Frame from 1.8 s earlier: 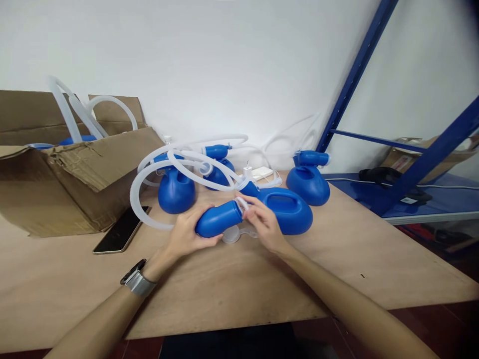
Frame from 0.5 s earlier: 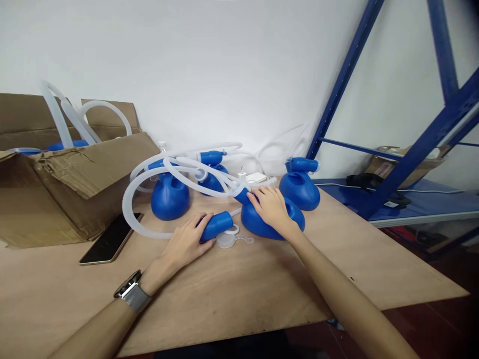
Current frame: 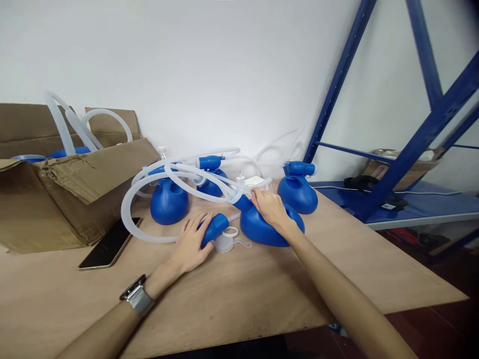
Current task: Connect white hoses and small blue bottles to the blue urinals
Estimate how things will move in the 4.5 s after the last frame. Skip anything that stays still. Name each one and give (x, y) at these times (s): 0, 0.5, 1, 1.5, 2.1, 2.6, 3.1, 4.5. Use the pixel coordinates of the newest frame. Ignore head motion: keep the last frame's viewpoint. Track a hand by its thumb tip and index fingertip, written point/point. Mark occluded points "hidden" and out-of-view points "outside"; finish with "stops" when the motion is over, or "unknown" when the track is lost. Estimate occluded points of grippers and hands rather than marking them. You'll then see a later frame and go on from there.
small blue bottle: (214, 228) (227, 232) stops
white corrugated hose: (167, 170) (173, 169) (171, 170) (167, 169) (192, 173) stops
white plastic ring: (235, 196) (236, 199) (236, 202) (240, 202) (244, 202) (246, 204) (245, 205) hidden
left hand: (209, 239)/(214, 213) (247, 207)/(248, 188) (233, 195)/(230, 180) (217, 181)/(226, 171) (249, 210)/(245, 200) (254, 214)/(238, 212) (249, 215)/(238, 213) (248, 196)/(237, 209)
right hand: (252, 195)/(252, 194) (248, 195)/(252, 189) (250, 197)/(254, 202) (254, 199)/(258, 205) (251, 200)/(255, 203) (244, 211)/(246, 201) (243, 212)/(249, 206) (257, 208)/(270, 213)

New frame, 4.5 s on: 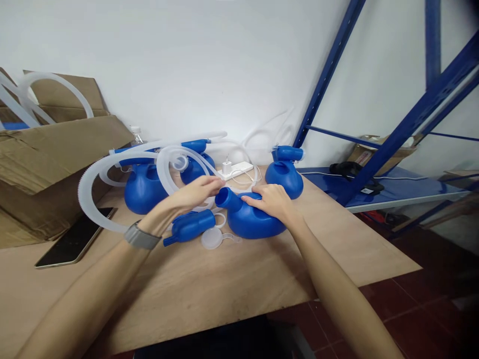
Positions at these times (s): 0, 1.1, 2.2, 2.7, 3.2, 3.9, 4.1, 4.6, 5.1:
small blue bottle: (192, 225) (192, 225) (182, 220) (177, 223) (175, 222) (166, 220) (168, 220) (181, 223) (182, 227)
blue urinal: (256, 215) (280, 208) stops
white plastic ring: (219, 219) (219, 219) (225, 216) (221, 216) (228, 216) (205, 209) (212, 210) (216, 217) (214, 223)
left hand: (230, 183)/(219, 197) (166, 260)/(172, 264) (201, 233)/(193, 208) (194, 231)/(194, 207) (194, 229)/(191, 206) (192, 225)/(185, 202) (193, 226)/(186, 202) (197, 232)/(193, 208) (194, 237)/(195, 216)
right hand: (242, 195)/(256, 200) (215, 221)/(213, 214) (246, 226)/(215, 221) (216, 216)/(219, 226) (228, 218)/(223, 216) (210, 207)/(201, 197) (214, 207)/(206, 200) (218, 207)/(204, 203) (222, 212)/(200, 210)

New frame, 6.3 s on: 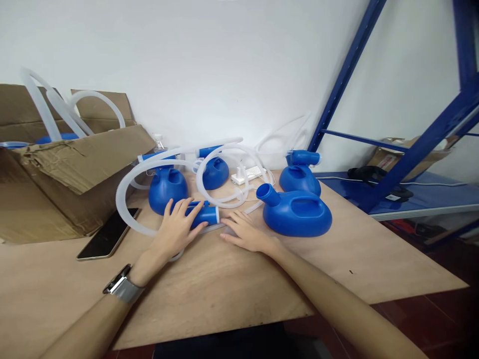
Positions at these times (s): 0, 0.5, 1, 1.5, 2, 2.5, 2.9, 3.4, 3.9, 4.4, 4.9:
white plastic ring: (177, 255) (176, 250) (229, 239) (260, 194) (260, 192) (262, 195) (262, 196) (259, 197) (261, 199) (260, 193) (263, 187)
left hand: (205, 219)/(204, 202) (167, 252)/(181, 246) (229, 246)/(239, 230) (266, 200)/(268, 188) (265, 198)/(266, 184) (263, 202)/(264, 197) (263, 201)/(266, 195) (271, 166)/(279, 188) (279, 181)/(282, 194) (256, 184)/(255, 187) (199, 224)/(206, 203)
right hand: (221, 237)/(217, 224) (238, 207)/(231, 206) (274, 207)/(277, 192) (268, 208)/(272, 195) (268, 208)/(271, 195) (267, 207)/(270, 195) (267, 207)/(268, 195) (263, 209)/(267, 197) (264, 209)/(266, 200) (268, 203)/(270, 194) (238, 246)/(229, 226)

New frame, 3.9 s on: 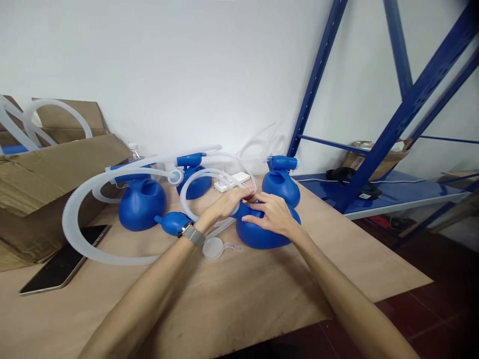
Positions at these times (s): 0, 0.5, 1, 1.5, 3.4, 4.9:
small blue bottle: (175, 223) (175, 223) (176, 228) (170, 225) (193, 248) (194, 247)
white plastic ring: (194, 230) (194, 230) (194, 229) (198, 221) hidden (220, 242)
white plastic ring: (235, 208) (235, 201) (237, 195) stops
translucent cap with strap: (213, 248) (213, 248) (213, 248) (216, 224) hidden (222, 243)
left hand: (252, 188)/(258, 202) (231, 192)/(232, 195) (174, 239)/(183, 214) (173, 230)/(178, 210) (185, 254)/(198, 255) (194, 260)/(194, 240)
right hand: (240, 218)/(244, 208) (246, 211)/(248, 202) (211, 260)/(204, 239) (208, 227)/(207, 219) unknown

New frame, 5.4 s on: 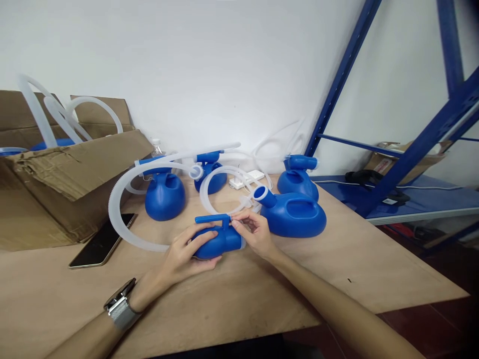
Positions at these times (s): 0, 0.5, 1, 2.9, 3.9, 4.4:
small blue bottle: (219, 240) (219, 242) (220, 244) (179, 221) stops
blue urinal: (293, 213) (293, 213) (293, 213) (294, 215) (279, 210) (279, 213)
white corrugated hose: (205, 177) (205, 177) (205, 177) (203, 182) (177, 181) (180, 183)
white plastic ring: (242, 240) (242, 242) hidden (201, 210) (201, 210) hidden
white plastic ring: (260, 192) (260, 192) (260, 192) (259, 192) (248, 191) (248, 195)
translucent cap with strap: (243, 240) (244, 243) (245, 243) (202, 210) (202, 210) hidden
left hand: (218, 252)/(218, 234) (217, 258)/(219, 239) (220, 258)/(221, 240) (239, 199)/(237, 186) (229, 187)/(225, 193) (242, 192)/(243, 185)
right hand: (231, 221)/(231, 221) (229, 223)/(224, 218) (229, 226)/(220, 218) (273, 190)/(275, 199) (259, 196)/(253, 190) (271, 209)/(253, 191)

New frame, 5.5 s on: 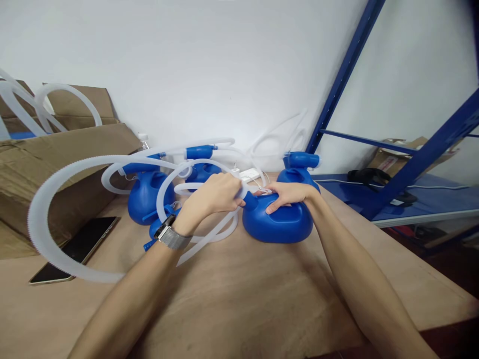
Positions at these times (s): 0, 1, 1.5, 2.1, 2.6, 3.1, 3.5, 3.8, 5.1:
small blue bottle: (159, 228) (159, 228) (159, 228) (159, 228) (159, 228) (159, 228) (159, 228) hidden (156, 211)
blue urinal: (277, 217) (269, 222) (269, 223) (269, 225) (269, 223) (269, 223) (273, 220) (279, 217) hidden
white plastic ring: (189, 214) (189, 214) (189, 214) (189, 214) (189, 214) (189, 214) (189, 214) hidden (181, 195)
translucent cap with strap: (191, 213) (191, 213) (191, 213) (191, 213) (191, 213) (191, 213) (191, 213) hidden (183, 194)
left hand: (243, 203)/(234, 198) (252, 178)/(239, 199) (256, 188)/(247, 196) (245, 197)/(238, 198) (248, 197)/(236, 197) (248, 195)/(241, 197) (211, 184)/(201, 189) unknown
right hand: (266, 216)/(250, 198) (255, 219)/(255, 211) (253, 197)/(254, 209) (245, 207)/(242, 203) (245, 206)/(242, 208) (245, 205)/(242, 205) (251, 202)/(246, 199) (256, 199)/(253, 196) unknown

